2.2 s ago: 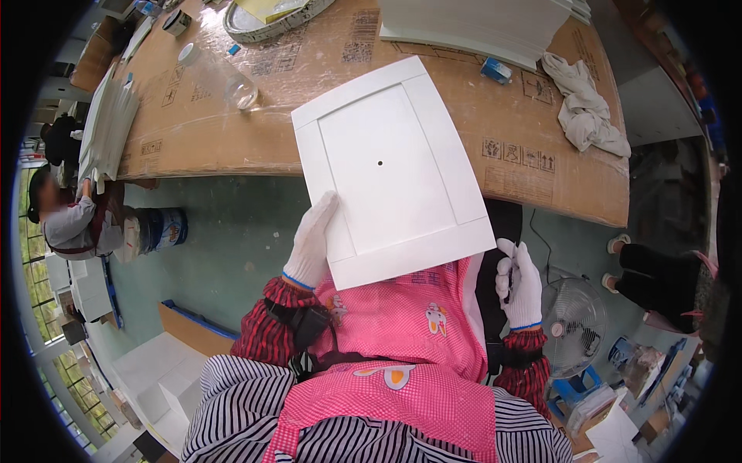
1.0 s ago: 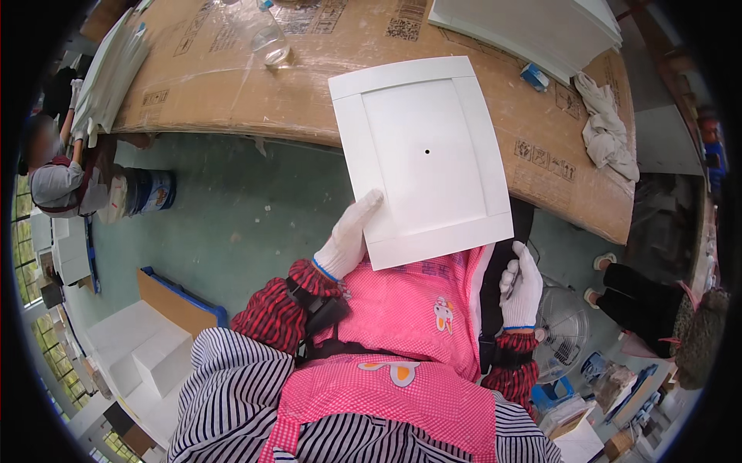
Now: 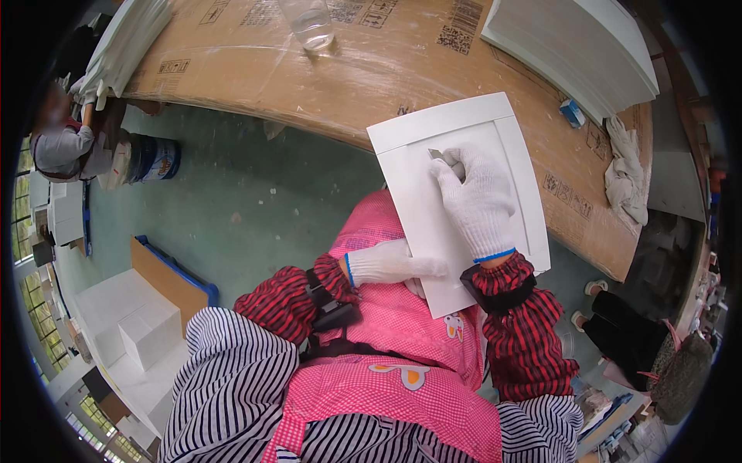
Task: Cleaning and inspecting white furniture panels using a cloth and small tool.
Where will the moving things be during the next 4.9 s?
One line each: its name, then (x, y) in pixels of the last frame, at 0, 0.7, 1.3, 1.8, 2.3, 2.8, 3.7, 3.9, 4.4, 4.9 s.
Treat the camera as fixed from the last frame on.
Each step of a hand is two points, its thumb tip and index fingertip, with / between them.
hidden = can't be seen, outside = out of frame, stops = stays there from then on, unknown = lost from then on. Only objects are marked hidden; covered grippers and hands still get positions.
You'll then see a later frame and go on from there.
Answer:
small scraper knife: (450, 166) (462, 152) (431, 161) (435, 161) (435, 160) (437, 159) (447, 163) (487, 150) (466, 155) (577, 232)
left hand: (445, 268)/(444, 262) (444, 271)/(440, 284) (440, 274)/(439, 286) (440, 276)/(439, 286) (439, 278)/(436, 288) (439, 283)/(433, 290) (441, 274)/(437, 287) (441, 274)/(437, 284) (440, 273)/(438, 284) (419, 237)/(434, 226)
right hand: (439, 169)/(448, 159) (447, 151)/(454, 151) (428, 152)/(437, 156) (428, 159)/(434, 160) (427, 156)/(433, 154) (426, 157)/(429, 160) (447, 159)/(453, 161) (470, 144)/(476, 146) (465, 154)/(470, 154) (592, 185)/(577, 198)

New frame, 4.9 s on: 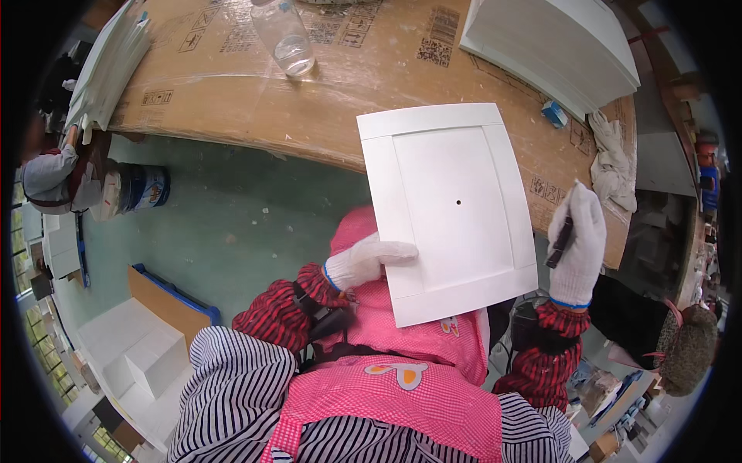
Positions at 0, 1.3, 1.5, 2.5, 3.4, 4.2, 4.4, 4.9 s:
white panel with center hole: (453, 207) (400, 143) (436, 223) (437, 223) (439, 219) (441, 218) stops
small scraper knife: (563, 234) (540, 277) (552, 276) (519, 273) (504, 277) stops
left hand: (414, 252)/(427, 238) (345, 223)/(344, 167) (362, 228)/(367, 225) (348, 210)/(368, 207) (376, 168)/(369, 177) (394, 181)/(388, 189) (399, 183)/(388, 188) (331, 196)/(356, 219)
right hand: (575, 188)/(562, 202) (554, 248)/(546, 256) (572, 250)/(561, 256) (528, 248)/(508, 246) (515, 251)/(506, 271) (513, 256)/(503, 273) (510, 256)/(501, 275) (513, 259)/(506, 279)

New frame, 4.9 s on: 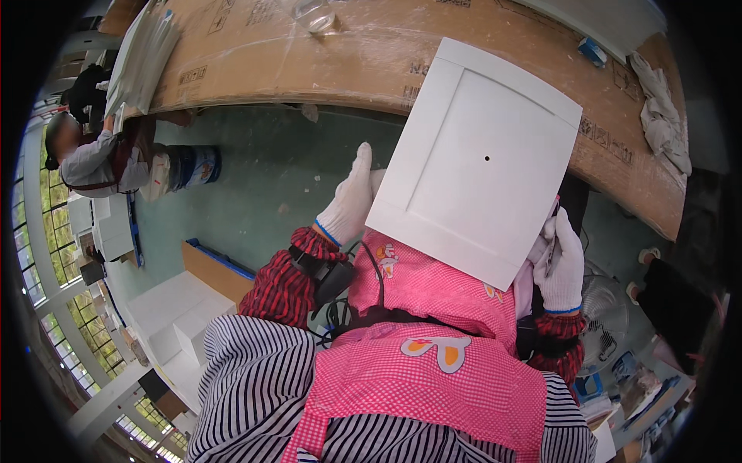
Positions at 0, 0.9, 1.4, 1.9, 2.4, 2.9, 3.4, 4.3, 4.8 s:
white panel with center hole: (482, 161) (504, 137) (501, 140) (499, 140) (501, 139) (499, 137) (491, 136) stops
small scraper knife: (554, 231) (586, 219) (547, 230) (518, 244) (560, 217) (537, 230) (596, 186) (580, 199) (577, 202)
left hand: (364, 144)/(395, 172) (495, 199)/(505, 207) (493, 207)/(514, 237) (489, 204)/(505, 232) (493, 204)/(515, 237) (490, 201)/(515, 235) (477, 193)/(503, 232) stops
right hand: (564, 213)/(556, 236) (582, 221)/(592, 203) (545, 248)/(543, 211) (523, 257)/(519, 226) (556, 229)/(560, 197) (534, 248)/(534, 221) (595, 197)/(601, 177) (575, 213)/(579, 187) (573, 213)/(573, 198)

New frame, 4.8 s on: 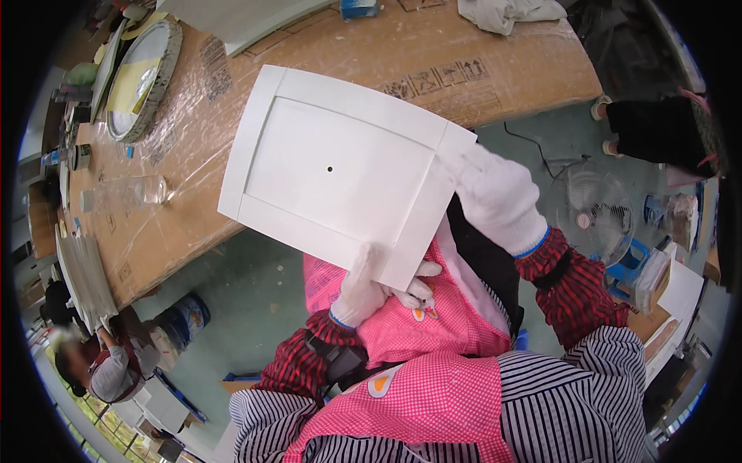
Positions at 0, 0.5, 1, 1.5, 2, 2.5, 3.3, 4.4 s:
white panel with center hole: (336, 171) (335, 172) (335, 171) (339, 169) (340, 162) (186, 172) (419, 153) (244, 154)
small scraper knife: (452, 166) (451, 163) (461, 137) (457, 141) (435, 199) (484, 167) hidden (515, 206)
left hand: (359, 235)/(414, 236) (354, 234)/(418, 239) (348, 232)/(418, 242) (354, 232)/(422, 240) (364, 228)/(413, 231) (263, 296)/(243, 261) (377, 215)/(376, 171) (257, 255)/(268, 218)
right hand: (455, 179)/(445, 165) (459, 172)/(448, 153) (468, 148)/(462, 128) (467, 155)/(455, 127) (445, 213)/(430, 186) (481, 169)/(473, 153) (534, 180)/(523, 172) (519, 171)/(499, 181)

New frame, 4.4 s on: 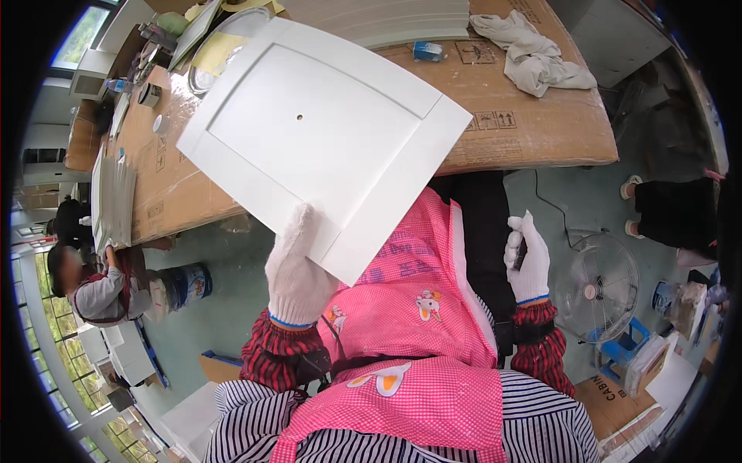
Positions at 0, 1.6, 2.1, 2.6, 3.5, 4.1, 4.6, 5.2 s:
white panel with center hole: (315, 133) (305, 208) (387, 240) (543, 95) outside outside stops
white panel with center hole: hidden hidden outside outside outside outside outside (368, 168)
small scraper knife: (522, 245) hidden hidden hidden hidden (555, 44) (517, 207) (526, 173)
left hand: (300, 212)/(316, 190) (262, 268)/(285, 257) (327, 283)/(340, 261) (401, 71)/outside (420, 157)/(405, 124) (297, 5)/outside (276, 54)/(283, 22) (305, 203)/(311, 190)
right hand: (531, 215)/(512, 222) (402, 173)/(397, 162) (516, 141)/(466, 147) (627, 165)/(595, 133) outside (536, 32)/(526, 50) (503, 194)/(492, 200) (531, 160)/(523, 162)

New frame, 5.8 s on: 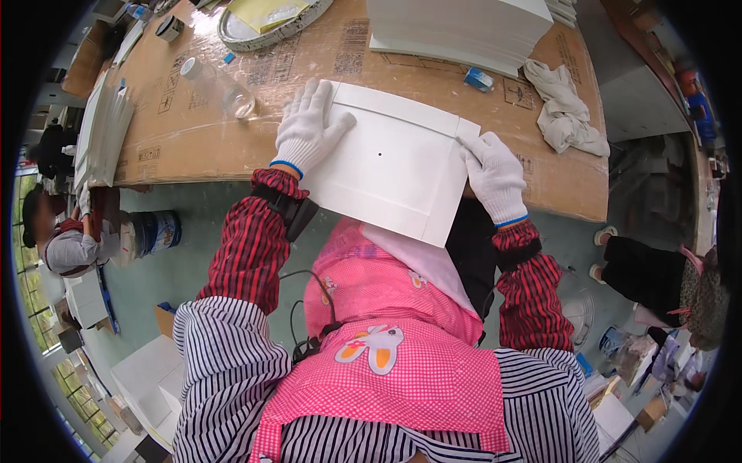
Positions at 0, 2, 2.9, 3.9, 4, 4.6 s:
small scraper knife: (465, 147) (473, 128) (475, 134) (465, 149) (439, 221) (413, 277)
left hand: (345, 114)/(324, 87) (333, 103)/(326, 81) stops
right hand: (467, 152)/(463, 137) (475, 137)/(471, 124) (475, 154)/(466, 141) (476, 158)/(463, 145) (454, 230)/(439, 220) (437, 284)/(422, 274)

